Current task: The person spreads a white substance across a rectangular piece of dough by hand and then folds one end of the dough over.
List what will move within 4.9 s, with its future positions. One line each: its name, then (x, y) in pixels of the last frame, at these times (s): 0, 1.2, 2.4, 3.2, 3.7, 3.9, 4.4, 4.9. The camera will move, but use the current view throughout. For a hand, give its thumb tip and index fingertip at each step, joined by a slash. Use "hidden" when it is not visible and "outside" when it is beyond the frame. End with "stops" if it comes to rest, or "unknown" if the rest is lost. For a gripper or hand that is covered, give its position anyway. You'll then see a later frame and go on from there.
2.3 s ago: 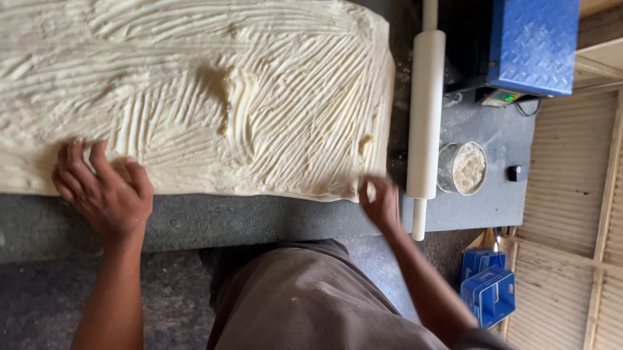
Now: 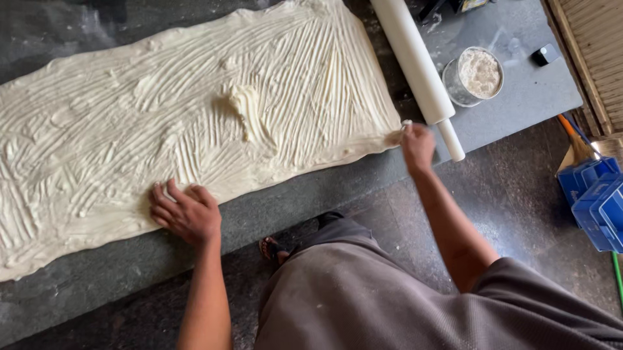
left hand: (191, 187)/(170, 182) (200, 182)/(179, 177) (210, 179)/(191, 173) (208, 188)/(190, 181) stops
right hand: (407, 127)/(399, 133) (316, 56)/(307, 59) (397, 35)/(395, 38) (399, 95)/(397, 98) (347, 161)/(347, 160) (403, 117)/(401, 118) (386, 132)/(383, 126) (404, 153)/(403, 151)

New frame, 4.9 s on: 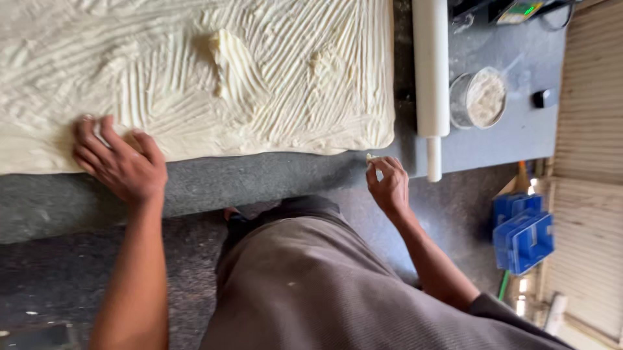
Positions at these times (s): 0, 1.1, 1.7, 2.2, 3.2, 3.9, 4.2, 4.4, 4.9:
left hand: (137, 142)/(115, 127) (147, 144)/(126, 130) (141, 141)/(117, 130) (140, 137)/(115, 125) (124, 128)/(95, 114) (123, 134)/(93, 119) (124, 138)/(95, 124) (125, 136)/(99, 123) (126, 124)/(101, 110)
right hand: (376, 166)/(375, 164) (365, 119)/(365, 119) (344, 145)/(345, 142) outside (268, 36)/(273, 35) (260, 51)/(260, 48) (303, 69)/(304, 67) (271, 150)/(274, 148) outside

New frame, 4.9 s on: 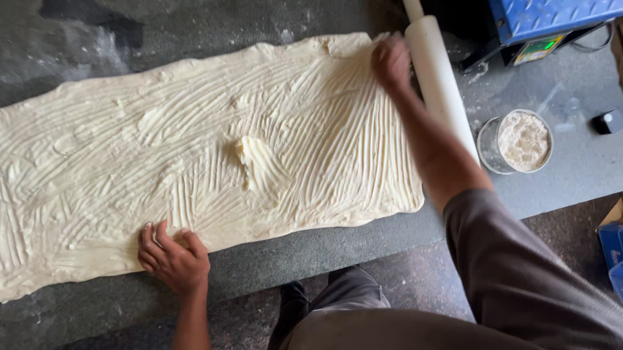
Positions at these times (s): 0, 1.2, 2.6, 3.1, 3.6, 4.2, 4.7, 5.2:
left hand: (182, 229)/(163, 221) (169, 256)/(143, 250) outside outside outside outside outside outside
right hand: (381, 43)/(381, 44) (368, 107)/(365, 101) (111, 277)/(99, 242) (84, 275)/(105, 254) (228, 195)/(229, 195) (375, 144)/(372, 146) (156, 255)/(164, 248) (271, 227)/(274, 222)

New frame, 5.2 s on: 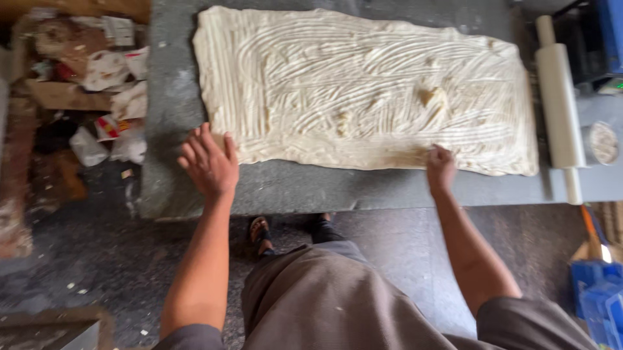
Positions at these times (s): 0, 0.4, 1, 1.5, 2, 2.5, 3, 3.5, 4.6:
left hand: (226, 135)/(203, 124) (223, 134)/(202, 128) (217, 145)/(202, 137) (222, 152)/(207, 144) (226, 154)/(213, 143) (220, 155)/(207, 146) (220, 154)/(207, 147) (219, 143)/(198, 139) (202, 161)/(182, 154)
right hand: (437, 144)/(434, 144) (448, 86)/(451, 95) (489, 85)/(487, 88) (459, 93)/(460, 90) (423, 102)/(421, 105) (400, 113)/(400, 111) (359, 120)/(359, 122) (436, 98)/(437, 99) (384, 112)/(382, 102)

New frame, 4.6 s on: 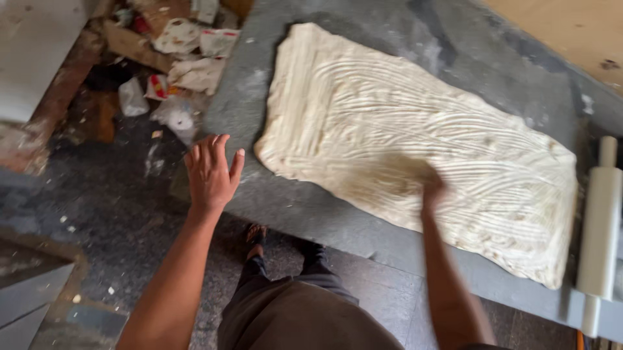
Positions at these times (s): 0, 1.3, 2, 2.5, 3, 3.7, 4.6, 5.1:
left hand: (243, 151)/(227, 136) (233, 157)/(214, 144) (245, 106)/(235, 89) (263, 94)/(251, 75) (261, 96)/(251, 81) (257, 97)/(246, 79) (258, 100)/(248, 84) (260, 106)/(251, 89)
right hand: (422, 178)/(425, 168) (328, 188)/(322, 179) (373, 140)/(374, 130) (320, 179)/(319, 170) (325, 180)/(324, 178) (338, 194)/(338, 187) (326, 151)/(332, 147) (285, 83)/(291, 80)

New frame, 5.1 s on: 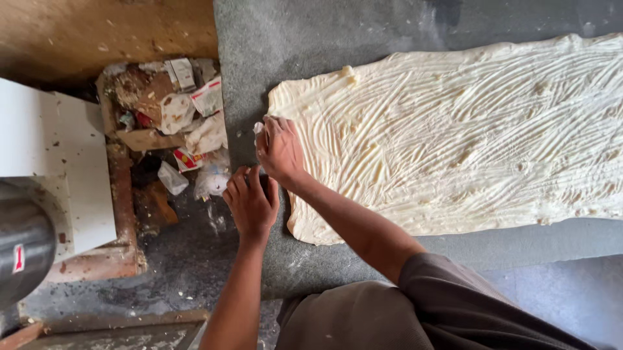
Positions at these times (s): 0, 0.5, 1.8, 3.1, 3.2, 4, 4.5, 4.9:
right hand: (280, 122)/(283, 115) (325, 85)/(324, 81) (311, 235)/(307, 227) (360, 110)/(365, 103) (363, 151)/(366, 147) (396, 102)/(401, 97) (461, 195)/(457, 187) (448, 164)/(452, 154)

